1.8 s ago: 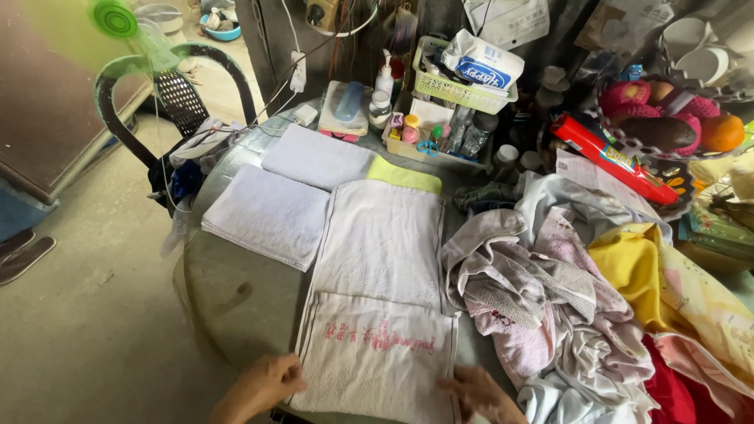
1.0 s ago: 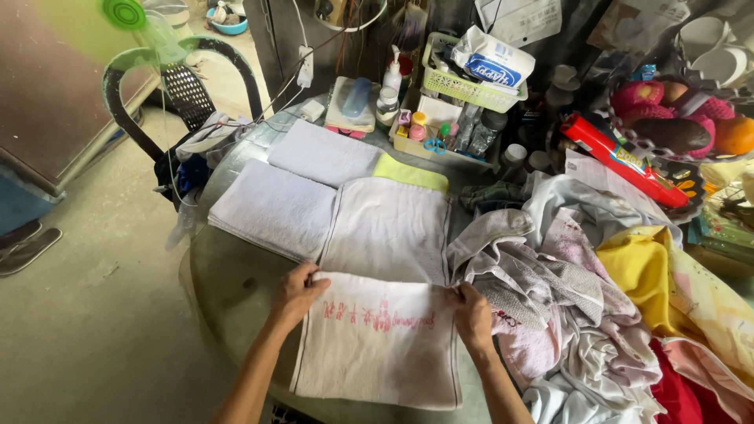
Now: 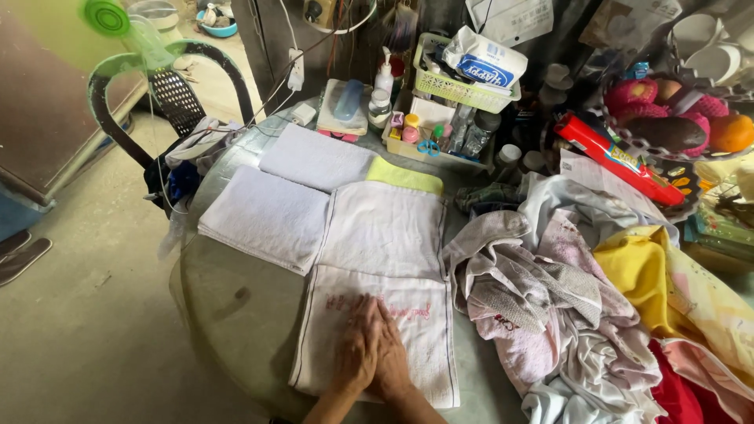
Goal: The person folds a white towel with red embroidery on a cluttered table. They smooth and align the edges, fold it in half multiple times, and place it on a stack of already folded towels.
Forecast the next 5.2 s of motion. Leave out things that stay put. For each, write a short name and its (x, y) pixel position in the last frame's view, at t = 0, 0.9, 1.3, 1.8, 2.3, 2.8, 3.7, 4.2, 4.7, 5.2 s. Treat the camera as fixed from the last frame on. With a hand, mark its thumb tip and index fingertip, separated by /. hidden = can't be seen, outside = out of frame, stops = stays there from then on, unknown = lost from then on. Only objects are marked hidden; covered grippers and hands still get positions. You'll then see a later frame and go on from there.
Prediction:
white towel with red lettering: (379, 289) (377, 290) (381, 289) (382, 289) (380, 286) (382, 291) (393, 315) (391, 309) stops
crumpled grey-pink towel: (518, 280) (518, 280) (518, 280) (523, 281) (532, 269) (531, 275) stops
left hand: (376, 323)/(373, 297) (322, 313)/(316, 283) (360, 346)/(370, 314) (373, 348)/(371, 315) (373, 348)/(371, 315) (382, 394)/(382, 396) (342, 312)/(344, 301) (340, 299)/(334, 293) (378, 336)/(382, 312) (399, 376)/(398, 349)
right hand: (366, 333)/(370, 304) (429, 334)/(442, 302) (383, 369)/(366, 331) (461, 262)/(461, 258) (483, 263)/(468, 255) (436, 404)/(438, 377) (467, 331)/(464, 322) (456, 299)/(461, 302) (390, 343)/(385, 318) outside/(418, 409)

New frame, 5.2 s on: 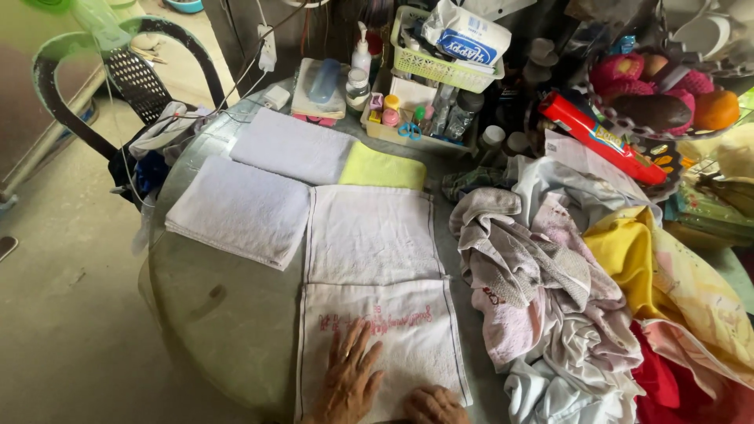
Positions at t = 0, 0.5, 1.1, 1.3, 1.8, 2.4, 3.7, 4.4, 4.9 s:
white towel with red lettering: (376, 297) (376, 297) (378, 296) (374, 290) (373, 272) (370, 279) (371, 280) (373, 278) (372, 270)
left hand: (383, 368)/(382, 341) (325, 252)/(307, 241) (324, 221)/(318, 220) (317, 203)/(310, 202) (386, 290)/(385, 270) (350, 274)/(342, 244) (319, 310)/(305, 282) (351, 269)/(342, 242) (334, 192)/(336, 189)
right hand: (413, 415)/(404, 397) (435, 277)/(441, 270) (432, 240)/(434, 245) (437, 222)/(440, 224) (394, 279)/(387, 264) (402, 269)/(415, 241) (425, 301)/(445, 277) (399, 267)/(409, 240) (408, 262)/(424, 237)

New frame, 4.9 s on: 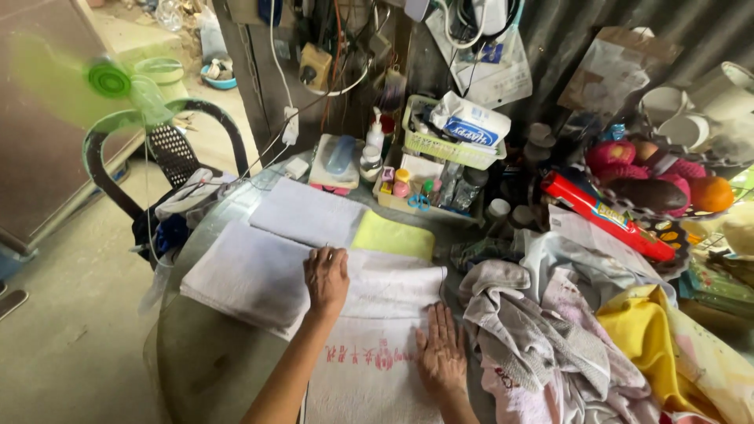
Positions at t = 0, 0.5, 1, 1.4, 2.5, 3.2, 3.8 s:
white towel with red lettering: (379, 339) (383, 332) (378, 338) (378, 370) (387, 366) (389, 384) (385, 383)
left hand: (345, 259)/(347, 257) (366, 257)/(373, 253) (383, 251)/(392, 250) (394, 392)/(412, 387) (330, 277)/(333, 274) outside/(315, 421) (344, 395)/(343, 396)
right hand: (416, 332)/(432, 306) (417, 330)/(434, 305) (417, 329)/(435, 304) (441, 348)/(438, 334) (474, 276)/(483, 269) outside (431, 379)/(432, 376)

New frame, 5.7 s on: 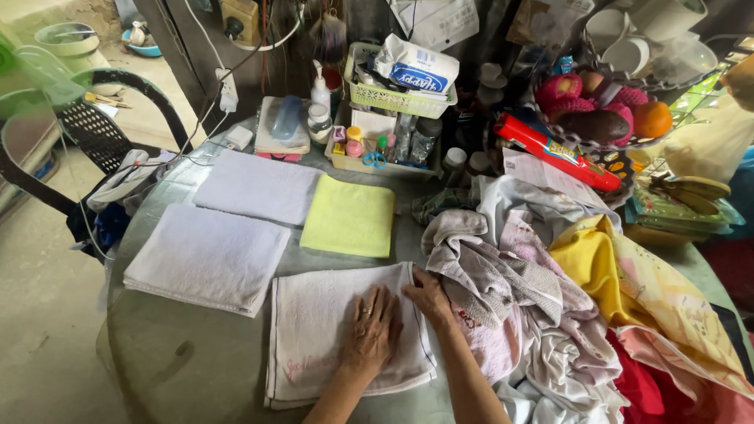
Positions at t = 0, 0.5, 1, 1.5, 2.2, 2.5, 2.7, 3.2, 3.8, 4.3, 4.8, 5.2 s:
left hand: (389, 326)/(394, 295) (412, 341)/(411, 307) (338, 323)/(330, 292) (280, 367)/(264, 366) (324, 334)/(330, 307) (343, 327)/(329, 297) (339, 317)/(326, 290) (320, 303)/(296, 278) (307, 326)/(296, 299) (288, 345)/(264, 334) (293, 344)/(287, 344) (292, 336)/(295, 328)
right hand: (401, 284)/(413, 267) (411, 284)/(426, 271) (421, 311)/(439, 298) (414, 353)/(425, 331) (351, 333)/(334, 311) (378, 295)/(382, 268) (378, 285)/(394, 260) (376, 286)/(394, 261) (322, 339)/(333, 305) (398, 331)/(415, 302) (318, 342)/(321, 326) (308, 317)/(305, 321)

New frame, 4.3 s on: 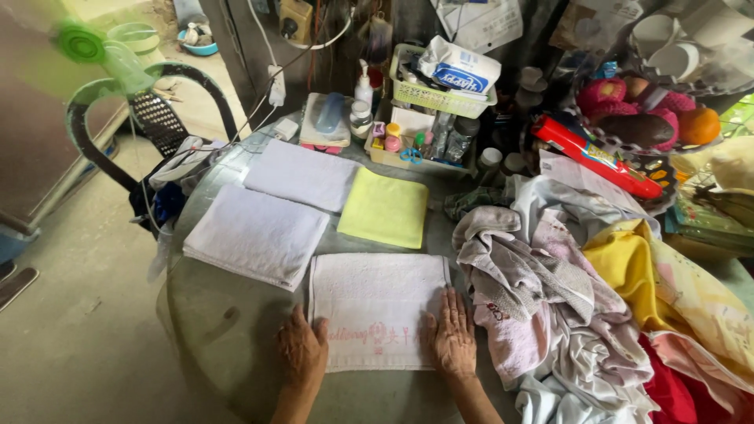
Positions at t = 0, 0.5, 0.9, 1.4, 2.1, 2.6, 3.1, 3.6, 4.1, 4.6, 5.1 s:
left hand: (324, 319)/(302, 307) (328, 318)/(323, 317) (328, 309)/(332, 303) (322, 266)/(328, 258) (335, 289)/(340, 290) (351, 302)/(358, 290) (327, 340)/(321, 329) (374, 286)/(357, 259) (366, 278)/(346, 253) (353, 288)/(331, 259) (374, 326)/(360, 296)
right hand: (428, 314)/(445, 289) (353, 316)/(356, 303) (344, 293)/(341, 297) (345, 300)/(346, 301) (335, 322)/(335, 319) (389, 311)/(384, 303) (395, 313)/(400, 285) (406, 276)/(419, 254) (379, 299)/(379, 267) (431, 303)/(447, 279) (380, 333)/(385, 303)

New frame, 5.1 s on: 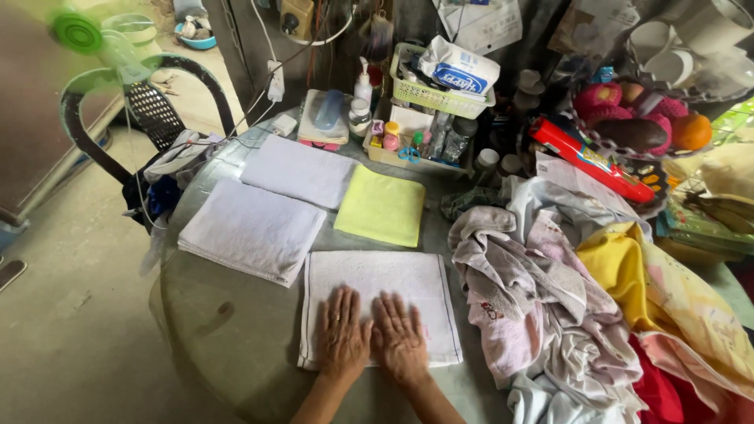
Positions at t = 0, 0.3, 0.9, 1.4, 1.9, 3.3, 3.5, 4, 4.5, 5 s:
white towel with red lettering: (378, 309) (375, 305) (380, 305) (379, 304) (380, 305) (380, 308) (380, 309) (381, 308) (377, 310) (357, 330)
left hand: (370, 318)/(357, 289) (333, 318)/(314, 292) (323, 302)/(303, 289) (318, 300)/(305, 294) (320, 302)/(307, 298) (318, 306)/(308, 312) (321, 306)/(311, 313) (322, 294)/(314, 290) (312, 298)/(312, 298) (277, 284)/(271, 278)
right hand: (376, 326)/(381, 296) (414, 314)/(438, 287) (375, 279)/(373, 253) (333, 312)/(342, 279) (394, 278)/(398, 251) (380, 277)/(378, 255) (373, 264)/(378, 243) (331, 355)/(338, 311) (325, 356)/(327, 323) (309, 375)/(309, 376)

